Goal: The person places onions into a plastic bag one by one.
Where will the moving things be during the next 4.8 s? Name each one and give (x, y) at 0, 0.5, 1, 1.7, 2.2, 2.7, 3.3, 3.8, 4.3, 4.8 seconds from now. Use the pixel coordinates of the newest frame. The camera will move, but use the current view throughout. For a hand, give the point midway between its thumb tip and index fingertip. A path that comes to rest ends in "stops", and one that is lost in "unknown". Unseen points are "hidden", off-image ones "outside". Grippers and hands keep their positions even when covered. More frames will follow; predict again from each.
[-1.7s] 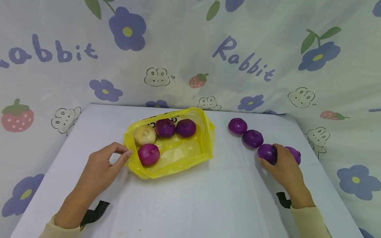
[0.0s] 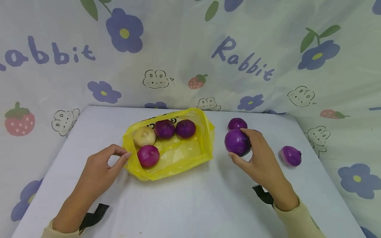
purple onion: (238, 142) (213, 137) (192, 135) (175, 139) (169, 144) (166, 147) stops
right hand: (230, 144) (206, 139) (183, 137) (167, 141) (162, 146) (160, 149) stops

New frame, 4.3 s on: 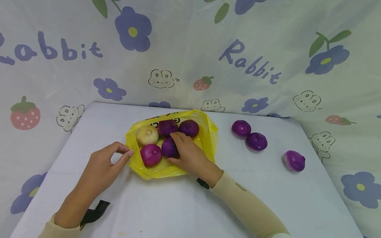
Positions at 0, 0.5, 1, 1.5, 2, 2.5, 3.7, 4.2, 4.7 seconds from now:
right hand: (162, 148) (162, 149) (162, 153) (164, 159) (178, 166) (190, 176) (204, 180) (211, 179) (223, 175)

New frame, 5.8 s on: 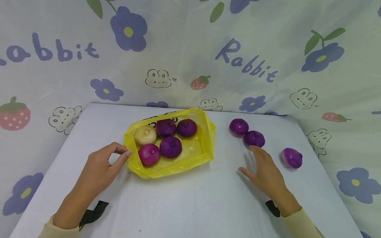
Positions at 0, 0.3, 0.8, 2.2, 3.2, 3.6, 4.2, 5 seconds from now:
dark purple onion: (254, 139) (254, 139) (254, 139) (253, 140) (254, 141) (252, 141) (251, 143) (241, 148)
right hand: (240, 159) (246, 154) (251, 144) (250, 141) (251, 142) (250, 142) (247, 144) (237, 151)

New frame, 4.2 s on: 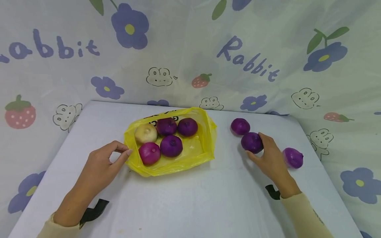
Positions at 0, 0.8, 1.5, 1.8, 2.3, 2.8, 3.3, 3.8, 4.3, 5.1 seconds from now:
dark purple onion: (252, 143) (242, 148) (228, 157) (218, 159) (206, 158) (198, 147) (192, 142) stops
right hand: (248, 144) (237, 150) (223, 160) (213, 162) (201, 161) (193, 150) (187, 144) stops

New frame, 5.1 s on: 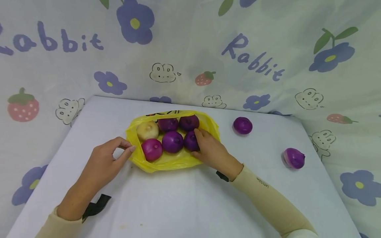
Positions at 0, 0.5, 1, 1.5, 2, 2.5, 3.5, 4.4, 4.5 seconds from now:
right hand: (187, 142) (183, 145) (173, 162) (168, 175) (170, 185) (169, 180) (199, 175) (232, 159) (235, 159)

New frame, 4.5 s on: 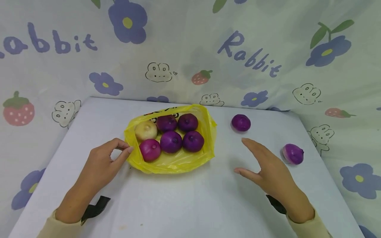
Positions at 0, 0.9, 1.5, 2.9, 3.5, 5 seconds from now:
light purple onion: (292, 153) (292, 153) (292, 153) (293, 153) (291, 154) (267, 141)
right hand: (233, 157) (267, 146) (288, 146) (291, 154) (289, 155) (261, 140)

